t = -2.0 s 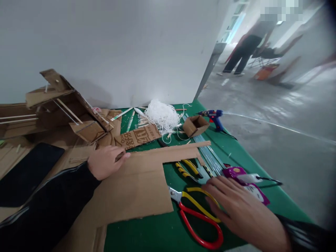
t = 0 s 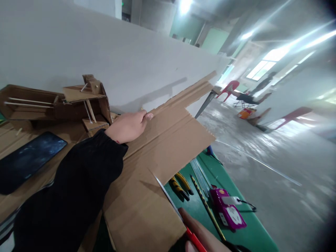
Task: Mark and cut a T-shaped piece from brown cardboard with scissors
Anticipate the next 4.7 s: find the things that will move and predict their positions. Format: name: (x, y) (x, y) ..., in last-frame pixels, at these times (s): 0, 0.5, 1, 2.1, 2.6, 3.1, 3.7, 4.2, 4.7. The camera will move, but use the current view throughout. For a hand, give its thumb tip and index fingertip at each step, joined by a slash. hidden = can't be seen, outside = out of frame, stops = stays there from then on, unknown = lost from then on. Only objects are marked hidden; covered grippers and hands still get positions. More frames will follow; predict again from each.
notched brown cardboard sheet: (148, 155) (146, 157) (144, 157) (143, 159) (151, 153) (157, 148) (153, 147) stops
scissors with red and yellow handles: hidden (181, 224) (178, 224) (177, 224) (180, 218) (184, 212) (179, 212) stops
left hand: (152, 114)/(147, 122) (151, 115)/(147, 122) (149, 116)/(145, 121) (151, 118)/(145, 124) (134, 111)/(135, 111) (144, 167)/(141, 155) (138, 168)/(137, 157) stops

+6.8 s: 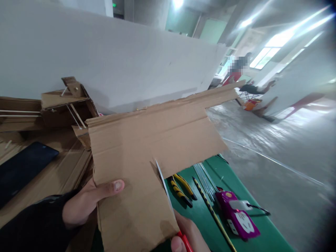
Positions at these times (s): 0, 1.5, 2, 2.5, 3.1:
left hand: (124, 179)/(129, 164) (125, 182)/(132, 167) (126, 181)/(132, 165) (127, 183)/(134, 169) (118, 165)/(123, 159)

